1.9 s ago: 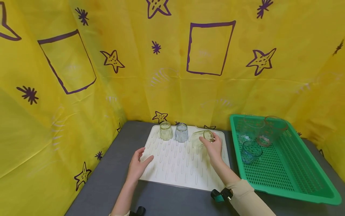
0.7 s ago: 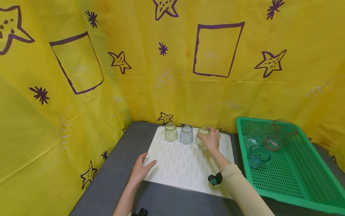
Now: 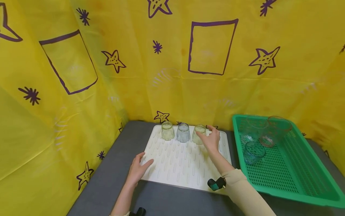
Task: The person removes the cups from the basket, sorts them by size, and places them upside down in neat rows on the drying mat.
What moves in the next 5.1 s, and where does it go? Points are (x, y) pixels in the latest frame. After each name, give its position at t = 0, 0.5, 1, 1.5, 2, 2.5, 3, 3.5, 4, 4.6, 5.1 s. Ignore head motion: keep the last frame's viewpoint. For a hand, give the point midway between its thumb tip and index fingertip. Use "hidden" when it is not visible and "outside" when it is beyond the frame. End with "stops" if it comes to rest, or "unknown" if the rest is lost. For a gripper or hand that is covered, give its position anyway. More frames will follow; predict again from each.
small blue-gray glass: (254, 153) (254, 153) (254, 153) (254, 153) (254, 153) (254, 152) (253, 152) (255, 151) (264, 149) (255, 144) (223, 153)
right hand: (201, 129) (207, 130) (227, 133) (246, 138) (256, 145) (257, 149) (256, 149) (257, 148) (266, 145) (257, 140) (222, 148)

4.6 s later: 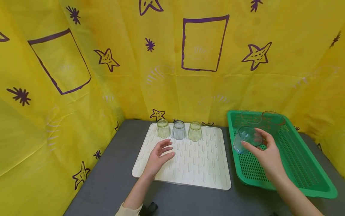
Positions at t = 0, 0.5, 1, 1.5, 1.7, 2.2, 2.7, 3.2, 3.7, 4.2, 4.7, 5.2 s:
small blue-gray glass: (246, 140) (215, 149) (202, 156) (200, 158) (197, 156) (200, 157) (201, 162) (199, 162) (197, 158) (198, 153) (209, 142) (212, 136)
left hand: (170, 148) (187, 153) (198, 157) (197, 157) (194, 155) (195, 156) (195, 158) (191, 157) (188, 155) (176, 153) (143, 152) (141, 155)
right hand: (250, 135) (215, 145) (201, 153) (202, 155) (204, 156) (199, 160) (200, 165) (201, 160) (200, 159) (202, 152) (210, 139) (211, 133)

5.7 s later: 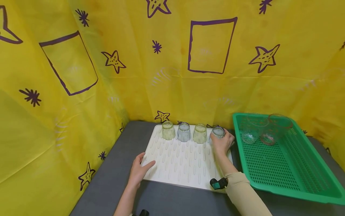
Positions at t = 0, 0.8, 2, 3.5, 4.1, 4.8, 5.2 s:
tall pink glass: (275, 130) (275, 130) (275, 130) (276, 131) (286, 132) (282, 134) (259, 139)
right hand: (216, 133) (213, 130) (277, 118) (285, 122) (297, 122) (293, 128) (269, 131)

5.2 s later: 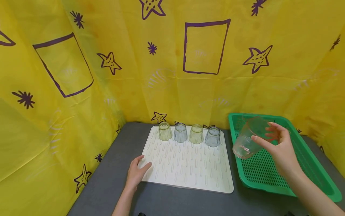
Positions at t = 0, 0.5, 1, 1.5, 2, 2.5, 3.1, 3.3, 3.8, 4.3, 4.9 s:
tall pink glass: (252, 139) (225, 149) (208, 156) (202, 164) (200, 164) (197, 163) (195, 158) (197, 160) (199, 162) (201, 167) (195, 156)
left hand: (144, 161) (166, 158) (189, 161) (198, 162) (197, 163) (194, 160) (186, 155) (186, 156) (182, 156) (186, 164) (180, 155)
right hand: (262, 130) (230, 142) (211, 150) (202, 157) (200, 158) (203, 159) (202, 163) (201, 165) (204, 167) (204, 170) (209, 157)

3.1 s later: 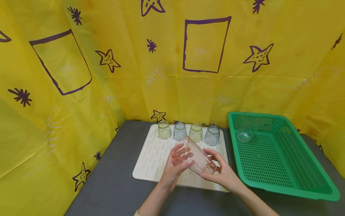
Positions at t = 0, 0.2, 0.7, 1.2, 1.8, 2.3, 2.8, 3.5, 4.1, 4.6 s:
tall pink glass: (194, 157) (196, 159) (198, 161) (200, 166) (194, 155) (189, 154) (185, 154) (168, 149) (160, 149) (159, 149)
left hand: (186, 154) (186, 155) (182, 156) (186, 163) (179, 154) (174, 153) (171, 154) (141, 152) (140, 156) (141, 157)
right hand: (202, 162) (200, 164) (204, 166) (203, 169) (208, 156) (205, 151) (200, 149) (170, 143) (156, 142) (155, 142)

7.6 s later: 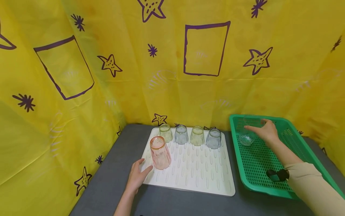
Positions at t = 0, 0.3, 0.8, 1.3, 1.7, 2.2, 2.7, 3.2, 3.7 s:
tall clear glass: (251, 130) (252, 130) (259, 130) (247, 135) (227, 147) (210, 159) (202, 167) (199, 167) (198, 163)
left hand: (145, 164) (145, 164) (145, 164) (143, 162) (138, 156) (180, 163) (199, 167) (196, 165) (191, 161)
right hand: (254, 123) (257, 122) (264, 119) (254, 124) (230, 138) (211, 153) (202, 162) (203, 164) (202, 169)

